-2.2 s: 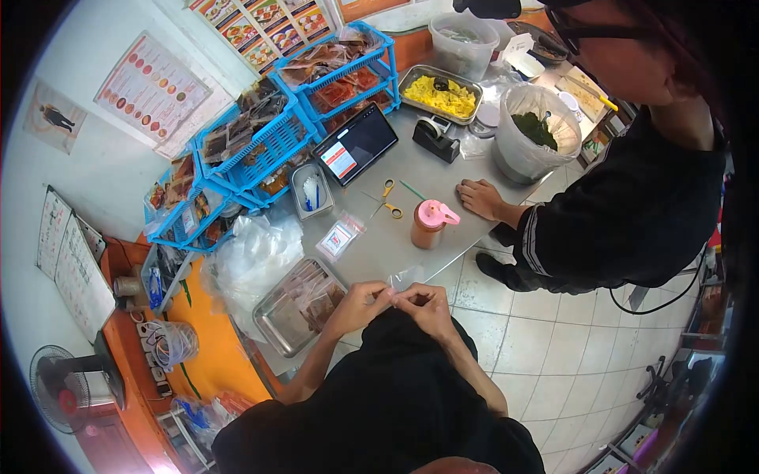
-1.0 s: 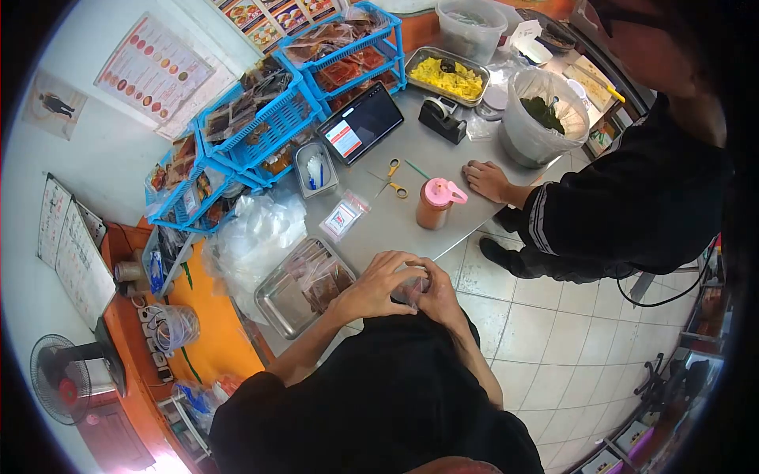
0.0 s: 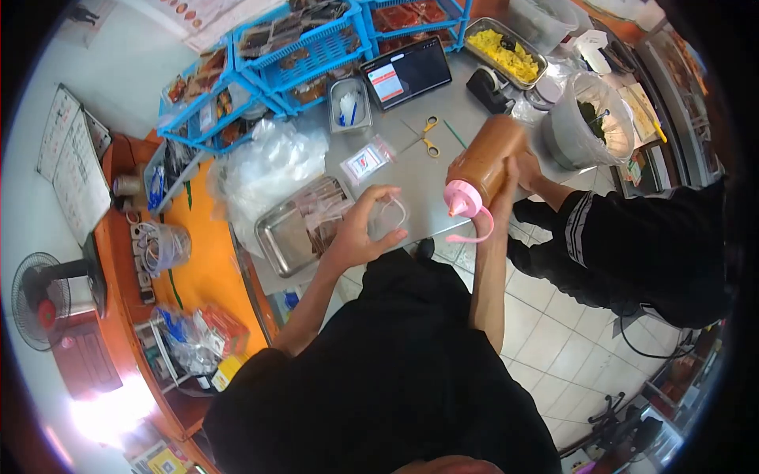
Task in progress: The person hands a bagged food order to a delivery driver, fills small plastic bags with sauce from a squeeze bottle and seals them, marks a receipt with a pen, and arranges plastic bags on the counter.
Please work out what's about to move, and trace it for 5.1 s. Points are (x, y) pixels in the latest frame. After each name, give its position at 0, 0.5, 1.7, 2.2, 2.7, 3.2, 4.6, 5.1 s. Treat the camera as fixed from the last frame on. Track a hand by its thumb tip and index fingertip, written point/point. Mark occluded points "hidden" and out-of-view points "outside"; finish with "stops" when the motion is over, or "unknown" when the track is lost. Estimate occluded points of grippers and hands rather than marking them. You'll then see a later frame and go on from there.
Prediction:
sauce squeeze bottle with pink cap: (484, 164) (560, 193) (575, 217) (575, 210) (572, 198) (453, 191) (456, 173) (456, 173)
small clear zip bag: (387, 217) (452, 250) (455, 261) (458, 255) (458, 239) (424, 190) (486, 219) (488, 215)
left hand: (404, 232)/(396, 191) (456, 274)/(468, 221) (465, 285)/(482, 227) (468, 280)/(484, 225) (474, 259)/(480, 212) (415, 176)/(430, 156) (477, 207)/(461, 205) (478, 196)/(473, 204)
right hand: (514, 163)/(481, 148) (576, 228)/(561, 162) (582, 262)/(576, 203) (587, 252)/(574, 197) (584, 212)/(570, 184) (483, 181)/(447, 173) (501, 231)/(496, 219) (516, 224)/(504, 224)

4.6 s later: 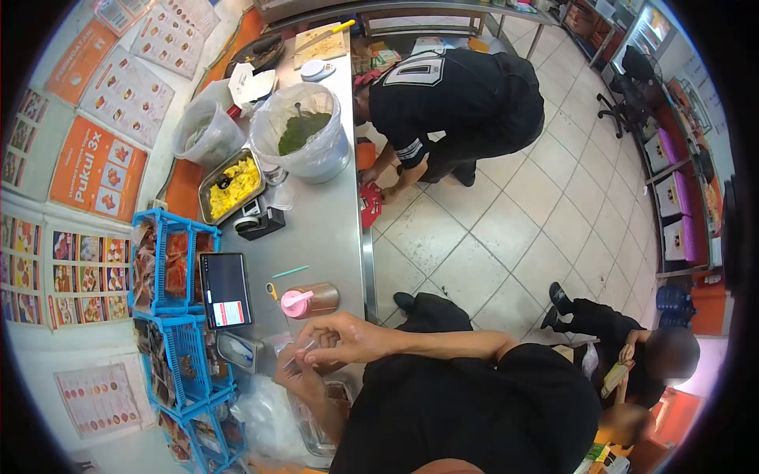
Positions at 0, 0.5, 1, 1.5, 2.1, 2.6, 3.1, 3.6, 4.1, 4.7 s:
small clear zip bag: (311, 352) (305, 352) (315, 360) (322, 359) (328, 376) (317, 405) (327, 403) (322, 406) (324, 401) (325, 400)
left hand: (301, 353)/(305, 352) (291, 352)/(301, 351) (294, 358)/(308, 359) (314, 364)/(313, 370) (314, 395)/(325, 389) (319, 411)/(317, 416) (328, 406)/(330, 419) (326, 406)/(329, 423) (328, 400)/(318, 414) (324, 406)/(316, 418)
right hand: (310, 361)/(306, 354) (315, 337)/(315, 342) (313, 348)/(313, 349) (316, 362)/(319, 359) (309, 360)/(324, 369) (306, 367)/(316, 367) (334, 395)/(327, 393) (276, 342)/(275, 334) (281, 343)/(280, 334) (284, 344)/(280, 338)

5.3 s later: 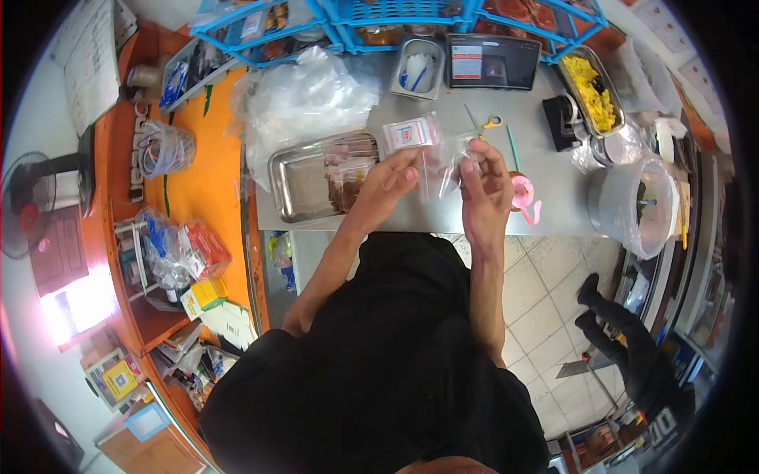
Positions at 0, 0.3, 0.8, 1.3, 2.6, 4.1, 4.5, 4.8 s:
sauce squeeze bottle with pink cap: (519, 191) (519, 191) (519, 191) (519, 191) (519, 191) (519, 191) (503, 187) (530, 213)
small clear zip bag: (444, 168) (474, 206) (482, 224) (510, 231) (492, 233) (481, 243) (449, 217) (448, 218)
left hand: (410, 162)/(417, 152) (446, 194)/(452, 196) (486, 217)/(469, 219) (495, 234)/(490, 234) (490, 233)/(476, 237) (478, 270)/(505, 233) (463, 245)/(468, 193) (458, 250)/(471, 200)
right hand: (466, 162)/(472, 140) (504, 198)/(528, 182) (483, 246)/(491, 242) (505, 255)/(507, 251) (490, 252)/(494, 247) (504, 260)/(512, 230) (528, 189)/(504, 174) (557, 214)/(521, 185)

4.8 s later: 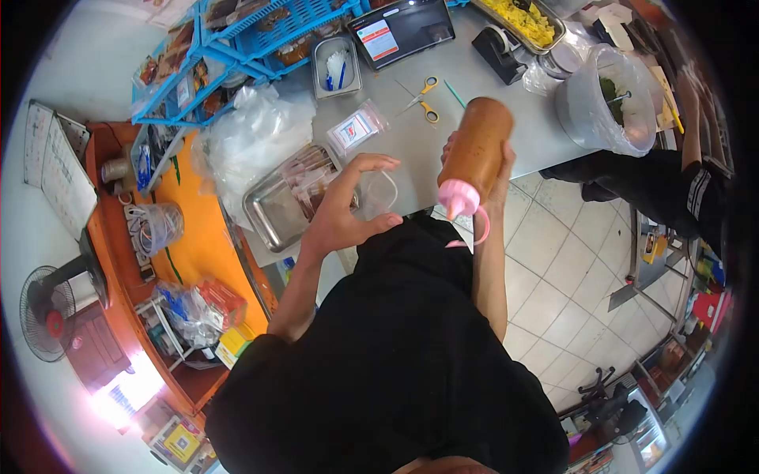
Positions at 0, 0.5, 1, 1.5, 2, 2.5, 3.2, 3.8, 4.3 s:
sauce squeeze bottle with pink cap: (476, 154) (578, 214) (576, 236) (577, 235) (574, 233) (579, 221) (513, 163) (461, 148) (461, 148)
small clear zip bag: (376, 193) (436, 234) (441, 242) (441, 242) (439, 245) (441, 245) (391, 187) (371, 185) (442, 204)
left hand: (400, 220)/(392, 166) (446, 271)/(469, 215) (446, 273)/(478, 227) (442, 270)/(479, 235) (440, 269)/(477, 239) (439, 271)/(474, 241) (359, 152)/(437, 159) (391, 178)/(412, 161) (423, 194)/(430, 198)
right hand: (509, 143)/(463, 130) (620, 274)/(613, 166) (598, 305)/(627, 185) (601, 302)/(626, 189) (600, 295)/(620, 191) (605, 317)/(625, 215) (550, 161)/(520, 141) (462, 190)/(443, 187) (469, 201)/(463, 204)

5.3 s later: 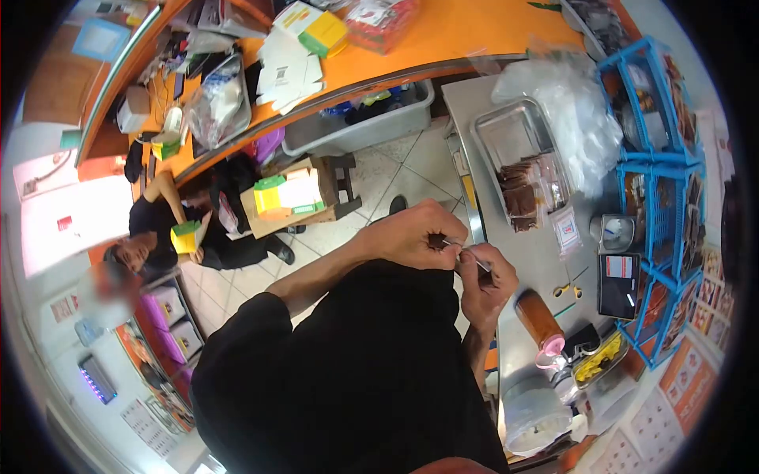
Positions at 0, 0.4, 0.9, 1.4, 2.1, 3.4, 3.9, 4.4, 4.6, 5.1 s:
small clear zip bag: (460, 251) (386, 242) (365, 253) (498, 248) (527, 206) hidden hidden hidden hidden hidden
long printed order receipt: hidden hidden hidden hidden hidden hidden hidden outside outside (234, 0)
left hand: (450, 252)/(440, 245) (377, 238)/(373, 236) (367, 247)/(364, 243) (493, 227)/(494, 224) (519, 200)/(513, 185) (288, 188)/(297, 191) (289, 151)/(296, 152) (281, 125)/(289, 127) (284, 124)/(291, 126) (234, 8)/(247, 7)
right hand: (467, 252)/(467, 251) (401, 247)/(402, 245) (382, 252)/(381, 247) (524, 241)/(512, 245) (524, 209)/(538, 206) outside outside outside outside outside

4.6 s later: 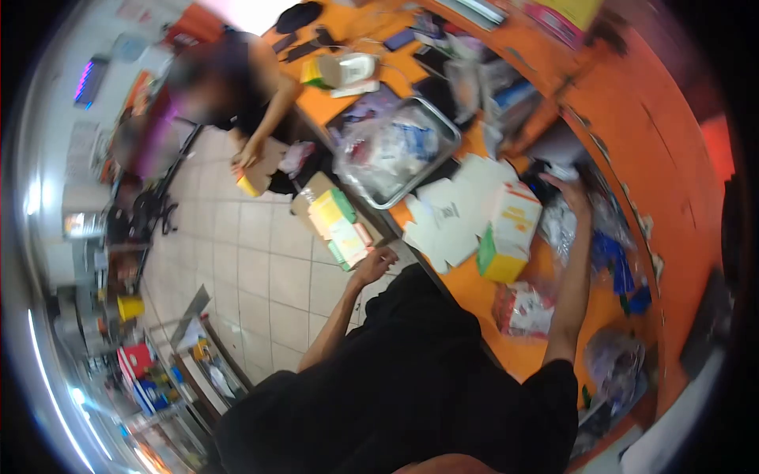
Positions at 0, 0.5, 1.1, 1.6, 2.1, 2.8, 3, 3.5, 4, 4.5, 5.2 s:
long printed order receipt: (560, 173) (513, 246) (510, 229) (506, 253) (494, 233) (482, 257) (483, 273) (388, 299) (304, 343) (308, 435) outside
printed receipt slip: hidden (521, 284) (508, 270) (490, 320) (590, 287) (599, 252) (599, 252) (599, 252) hidden hidden hidden
left hand: (393, 257)/(396, 259) (497, 263)/(503, 259) (538, 259)/(540, 255) (523, 282)/(525, 277) (515, 263)/(520, 238) (480, 306)/(527, 263) (473, 319)/(522, 280) (399, 287)/(448, 281) (305, 329)/(339, 348) (314, 464)/(314, 469) outside
right hand: (549, 183)/(548, 176) (527, 263)/(522, 251) (500, 312)/(504, 295) (509, 295)/(512, 290) (606, 270)/(605, 265) (595, 269)/(598, 260) (494, 301)/(498, 289) (377, 325)/(377, 307) (300, 352)/(314, 336) (306, 414)/(309, 404) (319, 445)/(322, 449)

